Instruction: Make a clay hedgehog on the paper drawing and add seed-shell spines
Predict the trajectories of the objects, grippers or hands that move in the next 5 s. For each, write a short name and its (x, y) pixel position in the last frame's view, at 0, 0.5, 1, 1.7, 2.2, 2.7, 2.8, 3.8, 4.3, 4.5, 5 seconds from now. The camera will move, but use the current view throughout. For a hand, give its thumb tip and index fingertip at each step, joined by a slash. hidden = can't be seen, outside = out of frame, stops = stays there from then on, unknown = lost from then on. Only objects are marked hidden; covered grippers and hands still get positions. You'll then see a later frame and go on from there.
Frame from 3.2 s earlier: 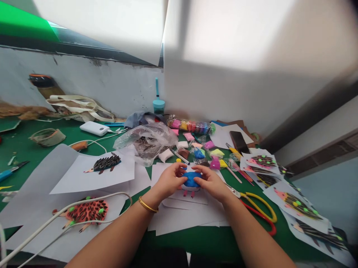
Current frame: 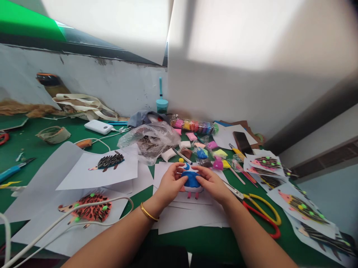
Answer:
left hand: (189, 177)/(185, 166) (191, 178)/(187, 170) (183, 193)/(185, 177) (187, 191)/(187, 177) (187, 189)/(188, 178) (187, 189)/(188, 179) (187, 189)/(188, 179) (183, 194)/(184, 174) (183, 198)/(184, 171) (183, 198)/(184, 173) (184, 198)/(184, 175)
right hand: (195, 177)/(191, 168) (194, 178)/(192, 173) (195, 177)/(193, 179) (193, 178)/(191, 180) (204, 167)/(197, 177) (203, 174)/(200, 177) (203, 176)/(200, 175) (191, 190)/(186, 177) (195, 182)/(189, 176) (196, 181)/(190, 176) (203, 175)/(195, 170)

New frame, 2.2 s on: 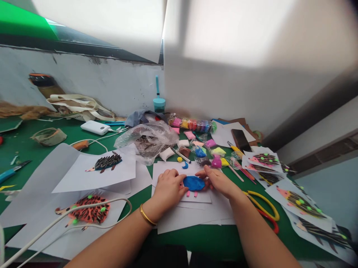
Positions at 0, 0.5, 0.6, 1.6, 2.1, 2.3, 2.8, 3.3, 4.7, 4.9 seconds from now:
left hand: (186, 188)/(187, 177) (186, 188)/(187, 178) (186, 188)/(187, 178) (182, 193)/(182, 173) (182, 197)/(183, 170) (182, 197)/(183, 172) (183, 197)/(183, 174) (188, 194)/(186, 171) (188, 193)/(186, 171) unknown
right hand: (203, 165)/(195, 176) (202, 173)/(199, 175) (202, 175)/(199, 174) (190, 189)/(185, 176) (193, 181)/(187, 175) (194, 180)/(188, 174) (202, 174)/(194, 168) (206, 168)/(198, 166) (200, 177)/(188, 174) (200, 178)/(187, 175)

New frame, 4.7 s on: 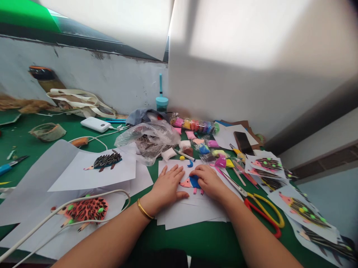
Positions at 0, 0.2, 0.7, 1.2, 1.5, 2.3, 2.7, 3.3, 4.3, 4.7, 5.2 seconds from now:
right hand: (201, 179)/(189, 176) (201, 180)/(188, 177) (201, 181)/(187, 177) (199, 181)/(187, 178) (201, 181)/(188, 176) (200, 181)/(188, 177) (200, 181)/(188, 179) (203, 181)/(190, 179) (202, 183)/(189, 180) (201, 183)/(188, 180) (209, 179)/(196, 171)

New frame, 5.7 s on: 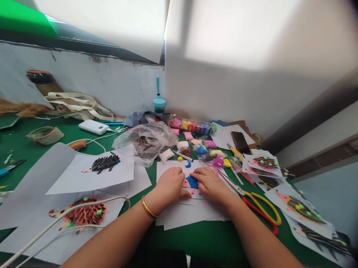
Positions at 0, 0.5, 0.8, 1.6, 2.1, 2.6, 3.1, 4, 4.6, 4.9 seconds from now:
left hand: (191, 198)/(183, 183) (191, 197)/(189, 177) (194, 197)/(191, 176) (197, 195)/(193, 173) (201, 195)/(194, 176) (186, 199)/(186, 179) (185, 200)/(189, 182) stops
right hand: (200, 182)/(190, 175) (204, 179)/(194, 173) (204, 180)/(192, 175) (205, 180)/(194, 175) (205, 179)/(195, 175) (203, 184)/(192, 181) (201, 188)/(191, 185) (200, 187)/(189, 183) (200, 188)/(189, 186) (199, 190)/(189, 187)

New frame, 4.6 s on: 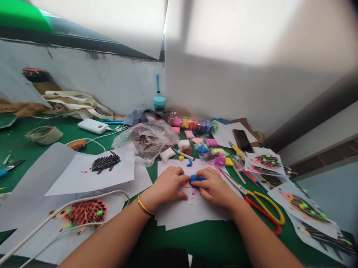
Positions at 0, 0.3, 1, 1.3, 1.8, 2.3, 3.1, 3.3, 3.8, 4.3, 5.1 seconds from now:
left hand: (187, 200)/(191, 180) (187, 200)/(190, 180) (187, 201)/(191, 180) (187, 201)/(191, 177) (187, 198)/(190, 169) (188, 198)/(190, 168) (199, 199)/(197, 179) (199, 199)/(197, 179) (198, 196)/(197, 174) stops
right hand: (201, 188)/(191, 185) (201, 189)/(190, 187) (202, 191)/(191, 190) (203, 187)/(192, 184) (198, 183)/(197, 164) (202, 179)/(198, 167) (207, 184)/(199, 177) (205, 184)/(199, 176) (204, 182)/(199, 172) (208, 180)/(201, 176) (211, 178)/(204, 175)

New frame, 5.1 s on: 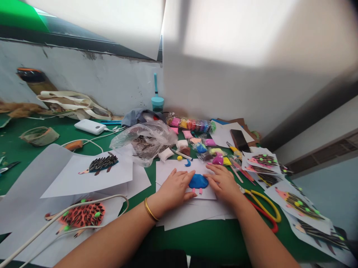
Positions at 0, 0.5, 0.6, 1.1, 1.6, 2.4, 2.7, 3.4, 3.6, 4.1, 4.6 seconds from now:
left hand: (196, 195)/(196, 173) (196, 196)/(196, 173) (196, 197)/(197, 173) (195, 201)/(196, 173) (196, 201)/(196, 173) (193, 201)/(194, 169) (192, 194)/(191, 175) (187, 189)/(190, 176) (186, 188)/(189, 180) (188, 190)/(186, 185) (187, 188)/(188, 183)
right hand: (209, 178)/(202, 175) (207, 179)/(198, 174) (206, 180)/(198, 174) (206, 189)/(198, 186) (204, 194)/(195, 190) (201, 191)/(194, 181) (199, 190)/(193, 179) (193, 190)/(188, 180) (193, 189)/(188, 179) (195, 184)/(191, 175) (209, 174)/(200, 173)

